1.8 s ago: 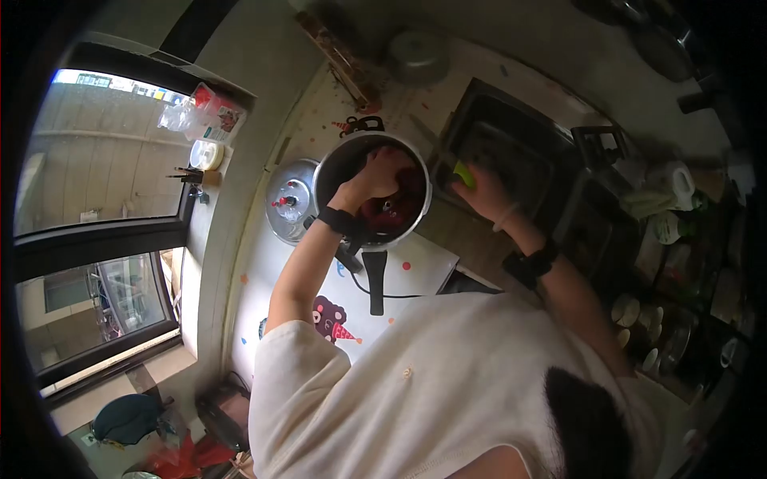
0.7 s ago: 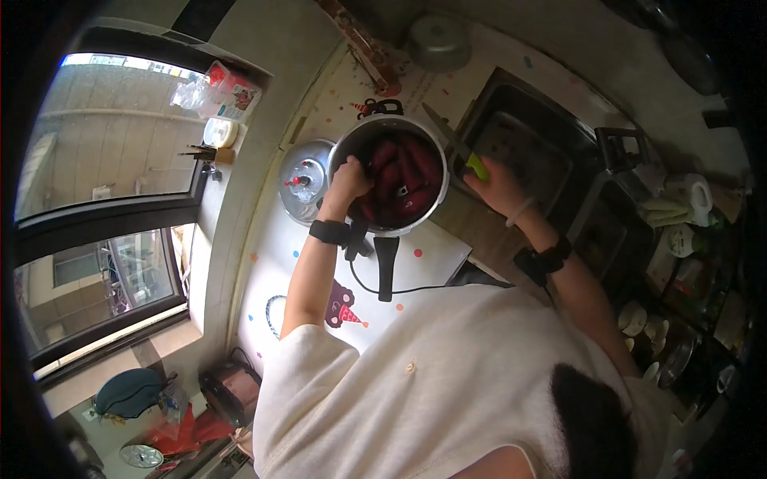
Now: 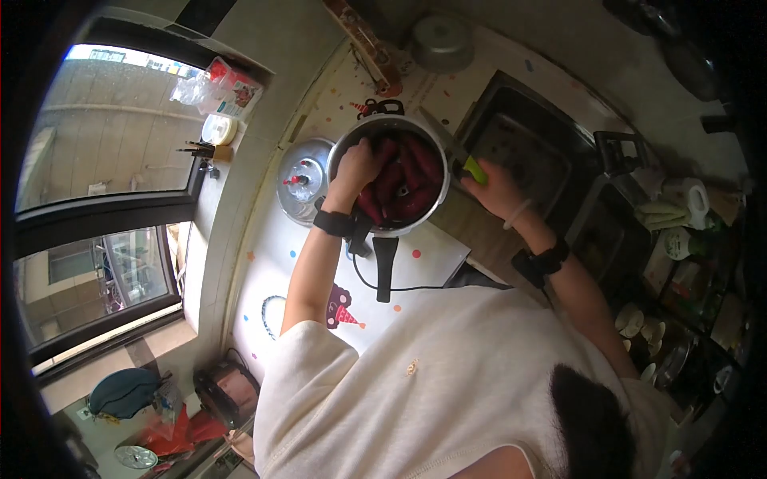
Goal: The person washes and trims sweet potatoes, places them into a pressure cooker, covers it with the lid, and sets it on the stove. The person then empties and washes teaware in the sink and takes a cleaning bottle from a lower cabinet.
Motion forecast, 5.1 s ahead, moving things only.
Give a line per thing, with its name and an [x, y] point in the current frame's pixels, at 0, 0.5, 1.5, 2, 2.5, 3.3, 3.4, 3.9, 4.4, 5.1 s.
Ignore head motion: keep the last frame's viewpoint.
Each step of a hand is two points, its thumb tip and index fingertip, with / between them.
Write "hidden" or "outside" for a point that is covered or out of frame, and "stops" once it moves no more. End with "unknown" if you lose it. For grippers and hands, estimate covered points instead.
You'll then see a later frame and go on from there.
green-handled knife: [455, 147] [460, 150] [457, 156] [458, 155] [461, 157] [494, 138] [502, 140] [464, 178] [513, 191] [518, 204]
large purple sweet potato: hidden hidden hidden hidden hidden [474, 153] [482, 153] [458, 137] [508, 151] [515, 166]
slender purple sweet potato: hidden hidden hidden hidden hidden hidden [408, 170] [433, 142] [492, 172] [497, 180]
left hand: [383, 154]/[372, 147] [398, 166]/[389, 132] [394, 175]/[396, 132] [394, 172]/[398, 134] [390, 172]/[375, 152] [405, 161]/[390, 156] [413, 165]/[398, 174] [433, 151]/[436, 160] [407, 201]/[404, 174] [423, 145]/[416, 161]
right hand: [465, 179]/[473, 172] [469, 181]/[476, 174] [467, 186]/[475, 180] [468, 188]/[475, 178] [471, 188]/[478, 181] [477, 167]/[482, 158] [486, 175]/[491, 168] [479, 149]/[449, 148] [532, 163]/[503, 157] [535, 174]/[511, 169]

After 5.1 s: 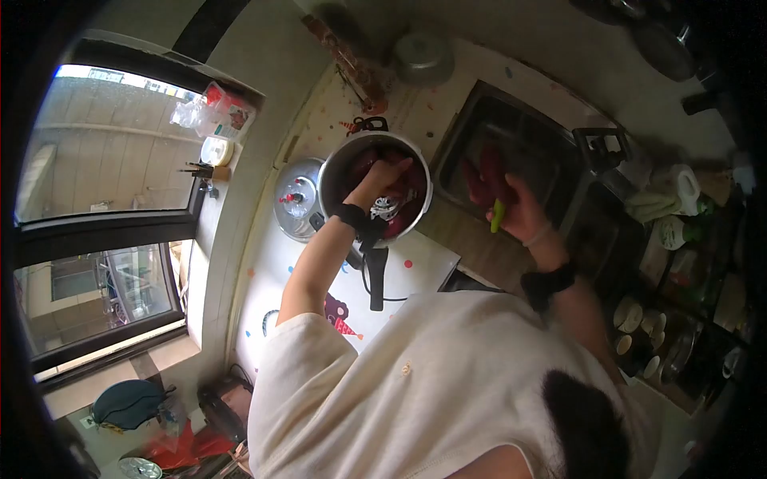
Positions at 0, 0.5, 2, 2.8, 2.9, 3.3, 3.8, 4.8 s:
green-handled knife: [497, 206] [495, 207] [466, 193] [425, 174] [409, 165] [451, 161] [453, 166] [556, 190]
large purple sweet potato: [494, 170] [488, 173] [452, 163] [401, 180] [395, 191] [400, 195] stops
slender purple sweet potato: [476, 184] [474, 188] [402, 172] hidden hidden hidden hidden hidden
long purple sweet potato: [398, 162] [387, 182] hidden hidden hidden hidden [377, 186] [376, 190]
left hand: [407, 157]/[402, 174] [387, 195]/[378, 176] [410, 176]/[397, 166] [392, 159]/[400, 165] [396, 176]/[395, 168] [407, 201]/[402, 177] [361, 194]/[351, 186] [520, 234]/[513, 237]
right hand: [511, 176]/[489, 174] [504, 178]/[485, 176] [465, 164]/[459, 167] [412, 184]/[416, 194] [411, 177]/[415, 191] [450, 170]/[447, 180] [456, 181]/[452, 190] [555, 203]/[557, 184]

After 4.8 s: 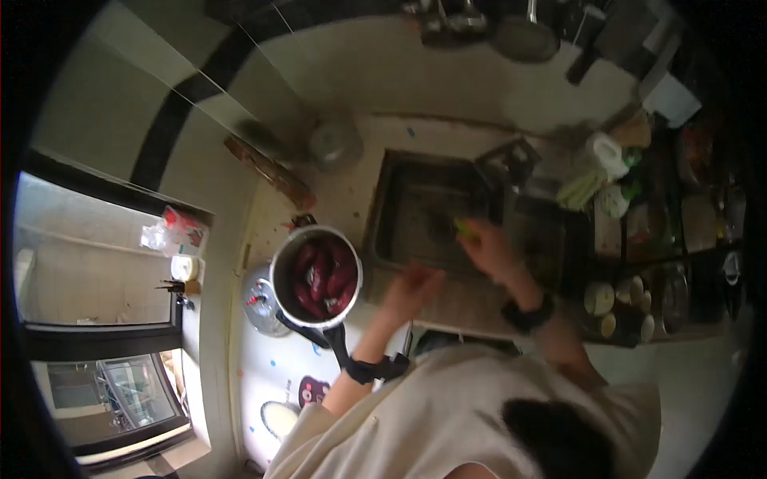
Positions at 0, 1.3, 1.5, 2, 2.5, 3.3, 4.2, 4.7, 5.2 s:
pressure cooker pot: [316, 277] [316, 277] [316, 277] [316, 277] [316, 277] [316, 277] [327, 293] [323, 297] [317, 279]
pressure cooker lid with red valves: [264, 301] [264, 301] [264, 301] [264, 301] [264, 301] [232, 293] [314, 271] stops

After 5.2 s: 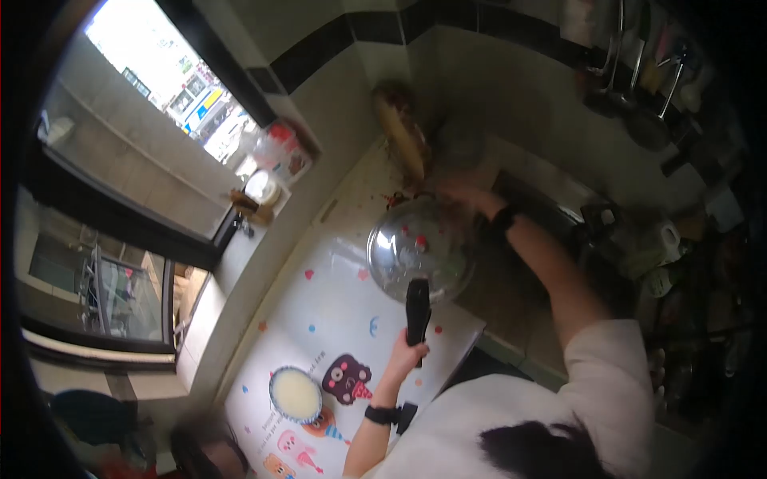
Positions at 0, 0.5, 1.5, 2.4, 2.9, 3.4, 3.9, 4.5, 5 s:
pressure cooker pot: [422, 256] [424, 260] outside hidden [706, 412] [713, 373] [710, 370] [714, 377] [715, 378]
pressure cooker lid with red valves: [419, 249] [426, 254] outside hidden hidden [722, 374] [719, 369] [722, 376] [724, 376]
left hand: [427, 345]/[421, 334] [421, 364]/[415, 348] outside outside unknown
right hand: [435, 188]/[433, 191] [432, 184]/[429, 183] outside unknown

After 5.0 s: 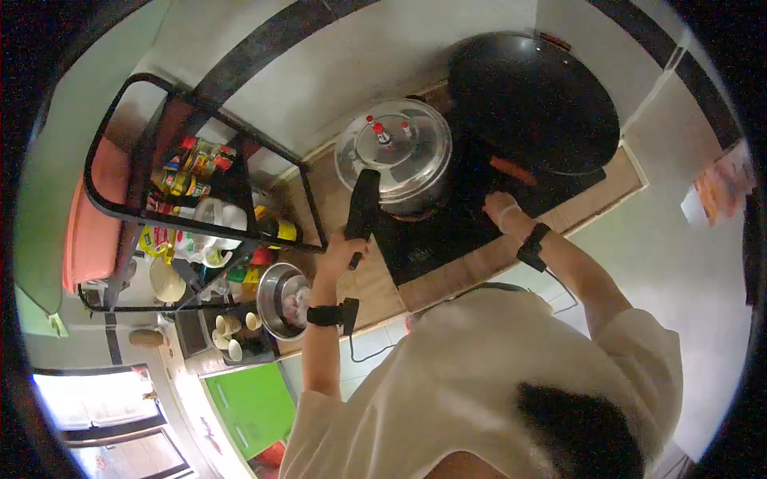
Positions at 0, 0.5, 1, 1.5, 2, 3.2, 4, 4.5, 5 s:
black tea tray with teapot and cups: [240, 335] [240, 335] [240, 335] [240, 335] [240, 335] [240, 335] [259, 328] [237, 337] [242, 335]
left hand: [361, 248]/[362, 243] [356, 244]/[334, 230] [380, 350]/[351, 343] [398, 402]/[377, 396] [396, 409]/[375, 403] [255, 411]/[256, 406] [213, 339]/[217, 335] [214, 333]/[225, 329] [233, 343]/[229, 319]
right hand: [483, 209]/[491, 206] [492, 210]/[491, 206] [493, 212]/[492, 199] [492, 210]/[493, 197] [497, 195]/[492, 182] [282, 353]/[287, 342] [299, 326]/[304, 324] [290, 333]/[296, 328] [272, 344]/[277, 341]

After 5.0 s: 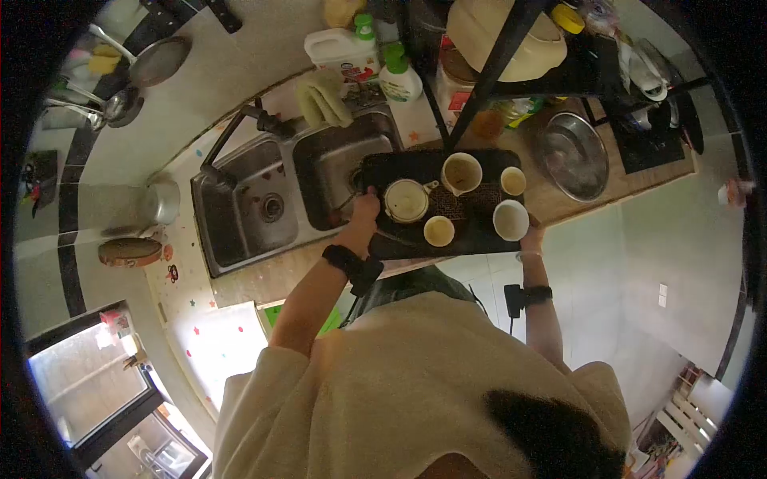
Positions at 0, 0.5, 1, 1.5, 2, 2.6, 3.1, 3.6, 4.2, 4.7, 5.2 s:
black tea tray with teapot and cups: [445, 204] [409, 213] [288, 234] [237, 243] [230, 232] [246, 230] [223, 246] [176, 285] [197, 267] [206, 274] [205, 275]
left hand: [372, 227]/[368, 185] [337, 212]/[322, 198] [229, 228]/[239, 233] [195, 257]/[206, 259] [199, 270]/[211, 266] [199, 260]/[210, 260] [184, 273]/[194, 275] [147, 321]/[154, 317] [161, 293]/[171, 294] [182, 294]/[190, 296] [197, 321]/[206, 322]
right hand: [523, 213]/[519, 211] [504, 236]/[502, 231] [370, 241]/[372, 233] [294, 221]/[297, 220] [279, 183]/[284, 188] [298, 184]/[298, 180] [261, 203]/[267, 204] [187, 248]/[196, 247] [242, 225]/[247, 216] [235, 231]/[239, 224] [209, 225]/[209, 221]

